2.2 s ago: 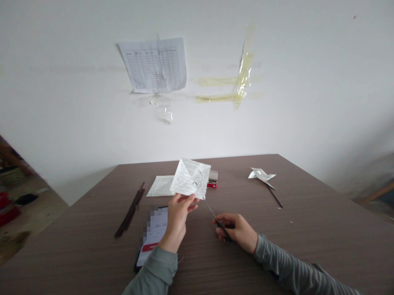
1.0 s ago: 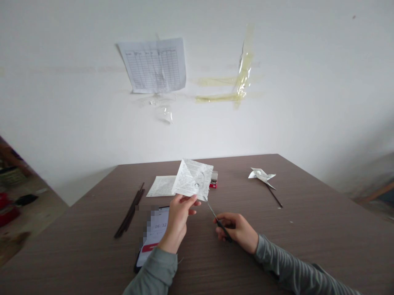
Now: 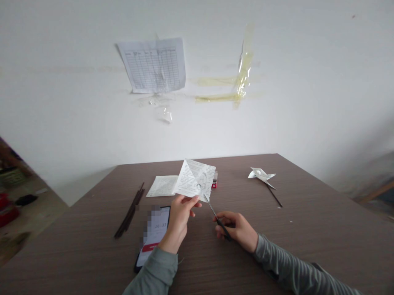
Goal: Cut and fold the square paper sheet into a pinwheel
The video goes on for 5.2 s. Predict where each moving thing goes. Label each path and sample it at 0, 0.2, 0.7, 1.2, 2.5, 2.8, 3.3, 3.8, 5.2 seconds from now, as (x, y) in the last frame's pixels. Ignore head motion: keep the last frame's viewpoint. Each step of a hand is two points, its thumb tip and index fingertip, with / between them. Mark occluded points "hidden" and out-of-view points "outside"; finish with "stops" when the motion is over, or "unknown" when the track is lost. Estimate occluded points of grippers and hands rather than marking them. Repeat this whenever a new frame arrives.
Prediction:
creased square printed paper: (195, 179) (196, 179) (197, 179) (198, 180) (200, 181) (201, 181) stops
left hand: (201, 196)/(194, 198) (202, 196)/(195, 198) (203, 194)/(197, 197) (204, 195)/(198, 198) (205, 198)/(199, 200) (205, 198)/(199, 201) (205, 198)/(199, 201) (207, 199)/(199, 203) (209, 199)/(201, 203)

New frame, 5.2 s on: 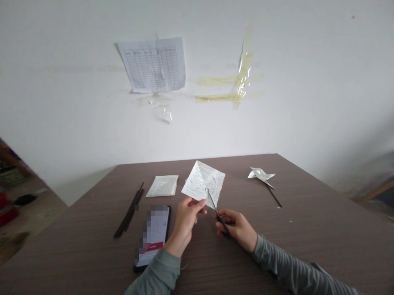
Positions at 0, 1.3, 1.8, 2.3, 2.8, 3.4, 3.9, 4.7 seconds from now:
creased square printed paper: (204, 183) (203, 184) (204, 184) (204, 184) (205, 185) (205, 186) (205, 186) (206, 191)
black-handled scissors: (219, 216) (218, 218) (218, 217) (218, 216) (218, 217) (218, 217) (218, 217) (233, 199)
right hand: (207, 227)/(214, 222) (207, 227)/(213, 221) (207, 227)/(213, 222) (207, 227)/(213, 221) (207, 227)/(213, 222) (206, 226)/(213, 222) (206, 227)/(213, 222) (226, 200)/(227, 196)

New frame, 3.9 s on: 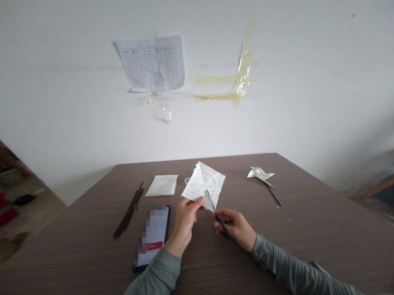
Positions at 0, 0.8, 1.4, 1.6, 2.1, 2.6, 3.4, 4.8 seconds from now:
creased square printed paper: (204, 185) (205, 190) (212, 195) (214, 191) (212, 192) (213, 191) (215, 192) (211, 188)
black-handled scissors: (217, 216) (232, 198) (233, 197) (236, 195) (233, 196) (230, 199) stops
left hand: (208, 196)/(201, 201) (205, 198)/(201, 199) (209, 203)/(204, 204) (211, 204)/(205, 205) (209, 204)/(203, 208) (206, 194)/(201, 201) (213, 201)/(206, 206) (214, 207)/(211, 206)
right hand: (206, 227)/(213, 222) (226, 200)/(226, 195) (227, 199)/(230, 194) (227, 196)/(232, 192) (225, 199)/(229, 194) (221, 202)/(225, 197) (220, 201)/(226, 197) (218, 200)/(226, 193)

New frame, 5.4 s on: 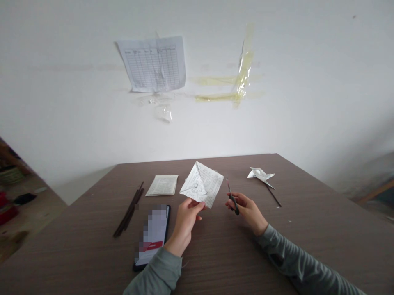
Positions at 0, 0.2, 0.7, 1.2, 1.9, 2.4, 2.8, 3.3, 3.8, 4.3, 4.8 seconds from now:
creased square printed paper: (203, 184) (201, 182) (198, 180) (195, 179) (194, 180) (193, 180) (194, 180) (195, 180) (196, 179) (194, 180) (198, 180)
black-handled scissors: (232, 199) (229, 202) (223, 217) (220, 223) (218, 226) (218, 227) (218, 227) (218, 227) (217, 226) stops
right hand: (223, 201)/(225, 196) (221, 204)/(222, 200) (212, 228)/(216, 222) (210, 237)/(216, 230) (208, 243)/(216, 235) (208, 241)/(216, 235) (208, 241)/(215, 234) (207, 241)/(215, 234) (207, 242)/(216, 235) (208, 239)/(215, 232) (207, 239)/(215, 231)

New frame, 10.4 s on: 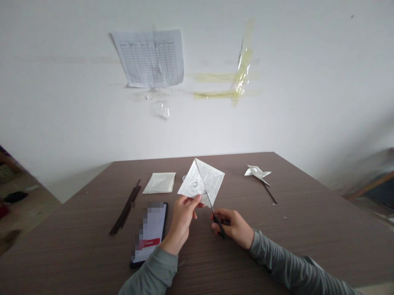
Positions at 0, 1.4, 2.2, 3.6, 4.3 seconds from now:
creased square printed paper: (201, 182) (204, 184) (204, 184) (210, 193) (212, 188)
black-handled scissors: (215, 217) (215, 215) (215, 217) (232, 193) (233, 191)
left hand: (206, 194)/(199, 198) (207, 196)/(199, 202) (207, 196)/(199, 202) (207, 202)/(203, 202) (209, 202)/(204, 203)
right hand: (203, 228)/(211, 224) (204, 226)/(212, 225) (206, 227)/(212, 225) (227, 196)/(229, 191) (222, 195)/(228, 191)

